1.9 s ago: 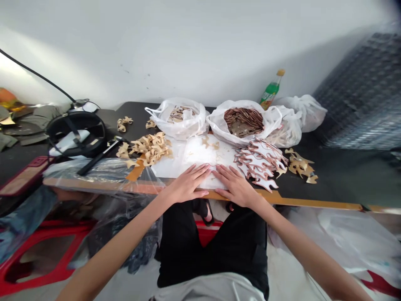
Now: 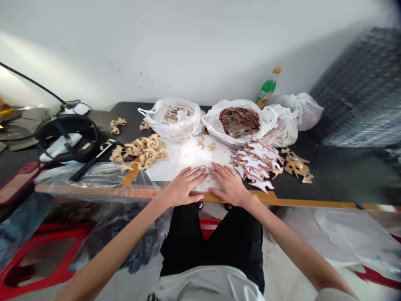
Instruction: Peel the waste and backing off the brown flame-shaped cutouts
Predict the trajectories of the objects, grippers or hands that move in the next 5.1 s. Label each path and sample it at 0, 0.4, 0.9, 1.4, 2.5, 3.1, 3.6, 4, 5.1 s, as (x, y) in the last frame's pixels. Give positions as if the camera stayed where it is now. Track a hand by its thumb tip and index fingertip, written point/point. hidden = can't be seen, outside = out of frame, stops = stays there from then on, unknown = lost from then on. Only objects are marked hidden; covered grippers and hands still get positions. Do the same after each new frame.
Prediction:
white-faced brown flame cutout: (207, 177) (205, 175) (217, 189) (262, 184) stops
white adhesive flame cutout: hidden hidden hidden hidden (160, 149) (195, 178) (203, 180) (205, 178) (209, 183)
brown flame cutout: hidden hidden hidden hidden (235, 128) (204, 170) stops
left hand: (203, 196)/(209, 175) (199, 188)/(204, 177) (166, 152)/(165, 149) (175, 120)/(174, 118) (166, 145)/(164, 146) (192, 171)/(190, 175) (203, 180)/(205, 182) (200, 183)/(197, 182) (213, 189)/(214, 194)
right hand: (210, 190)/(209, 170) (211, 190)/(208, 175) (227, 199)/(218, 194) (264, 166)/(263, 160) (236, 131)/(232, 133) (208, 175)/(203, 170) (208, 181)/(208, 180) (218, 182)/(214, 182) (216, 183)/(214, 184)

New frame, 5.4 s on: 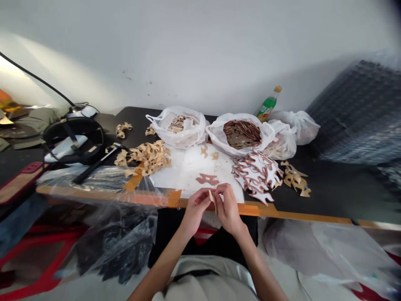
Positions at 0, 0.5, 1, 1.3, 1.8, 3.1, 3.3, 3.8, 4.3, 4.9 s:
white adhesive flame cutout: (212, 196) (209, 195) (208, 199) (206, 196) (204, 191) (187, 182) (182, 184) (192, 176) (203, 168) (212, 172)
tan backing paper: hidden hidden hidden (208, 198) (216, 193) hidden hidden hidden hidden hidden
left hand: (213, 196)/(214, 193) (205, 192)/(203, 193) (204, 194)/(203, 195) (201, 192)/(200, 194) (198, 185)/(196, 186) (182, 187)/(179, 186) (178, 187)/(175, 187) (187, 178)/(185, 179) (201, 167)/(198, 167) (204, 171)/(203, 171)
right hand: (219, 194)/(216, 196) (214, 195)/(211, 188) (207, 193)/(204, 194) (209, 194)/(207, 197) (225, 195)/(224, 199) (209, 181)/(201, 180) (212, 182)/(208, 184) (214, 184)/(216, 180) (213, 178)/(217, 179) (211, 179)/(216, 166)

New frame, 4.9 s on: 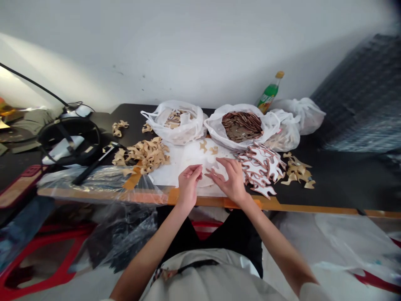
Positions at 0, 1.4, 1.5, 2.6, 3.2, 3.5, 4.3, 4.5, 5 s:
left hand: (203, 167)/(201, 167) (210, 178)/(210, 175) (209, 177)/(208, 174) (210, 176)/(211, 170) (208, 175)/(211, 167) (208, 174)/(211, 170) stops
right hand: (210, 174)/(215, 161) (218, 169)/(219, 165) (218, 171)/(219, 167) (216, 176)/(213, 166) (220, 177)/(214, 168) (219, 177)/(215, 172) (219, 176)/(217, 167) (220, 176)/(217, 168) (220, 176)/(217, 172)

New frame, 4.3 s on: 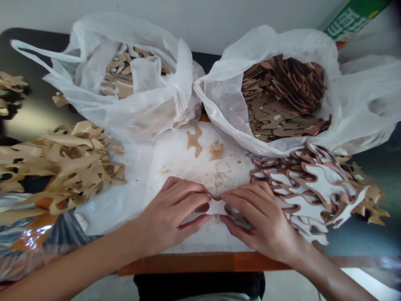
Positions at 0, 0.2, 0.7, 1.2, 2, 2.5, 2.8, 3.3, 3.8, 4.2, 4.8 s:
white adhesive flame cutout: (216, 207) (217, 205) (216, 203) (215, 203) (214, 202) (213, 203) (217, 204) (214, 201) stops
left hand: (206, 211)/(213, 203) (205, 211)/(212, 203) (205, 208)/(211, 203) (203, 208)/(209, 201) (205, 206)/(208, 203) (207, 215)/(209, 203) (211, 229)/(212, 211) (208, 211)/(207, 195) (207, 214)/(211, 175) (207, 218)/(212, 174) (209, 211)/(208, 168)
right hand: (227, 216)/(223, 201) (229, 215)/(224, 202) (228, 213)/(223, 207) (228, 213)/(222, 207) (228, 213)/(221, 207) (225, 219)/(222, 210) (227, 225)/(222, 209) (224, 209)/(223, 194) (225, 203)/(220, 191) (232, 204)/(224, 189) (245, 197)/(237, 177)

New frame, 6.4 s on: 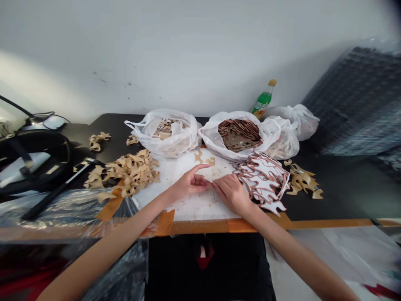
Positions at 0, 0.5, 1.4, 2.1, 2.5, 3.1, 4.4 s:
white adhesive flame cutout: (213, 184) (229, 169) (213, 193) (212, 205) (209, 201) (211, 192) (210, 193)
brown flame cutout: (209, 185) (215, 194) (213, 189) (213, 192) stops
left hand: (208, 190)/(210, 166) (207, 198)/(212, 174) (214, 199)/(213, 192) (207, 214)/(208, 210) (204, 210)/(208, 205) (208, 196)/(209, 191) (208, 196)/(207, 191)
right hand: (216, 185)/(213, 187) (236, 171)/(232, 177) (220, 199)/(217, 202) (214, 213)/(214, 215) (209, 217)/(210, 199) (214, 198)/(212, 190) (215, 196)/(212, 190)

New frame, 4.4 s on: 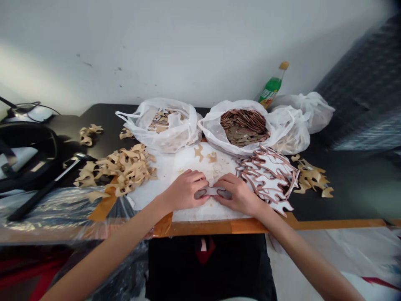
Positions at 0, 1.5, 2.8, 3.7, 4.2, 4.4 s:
white adhesive flame cutout: (211, 191) (206, 191) (272, 177) hidden hidden hidden
brown flame cutout: (211, 191) (206, 191) (272, 177) hidden hidden hidden
white adhesive flame cutout: hidden hidden hidden (134, 121) (198, 147) (211, 160)
brown flame cutout: hidden hidden hidden (246, 129) (200, 195) (200, 195)
left hand: (209, 195)/(207, 189) (199, 218)/(203, 191) (161, 134)/(162, 130) (138, 121)/(134, 120) (197, 152)/(201, 157) (215, 169)/(213, 176)
right hand: (216, 195)/(213, 189) (215, 219)/(213, 193) (269, 176)/(267, 162) (243, 122)/(239, 125) (208, 168)/(202, 162) (218, 160)/(213, 153)

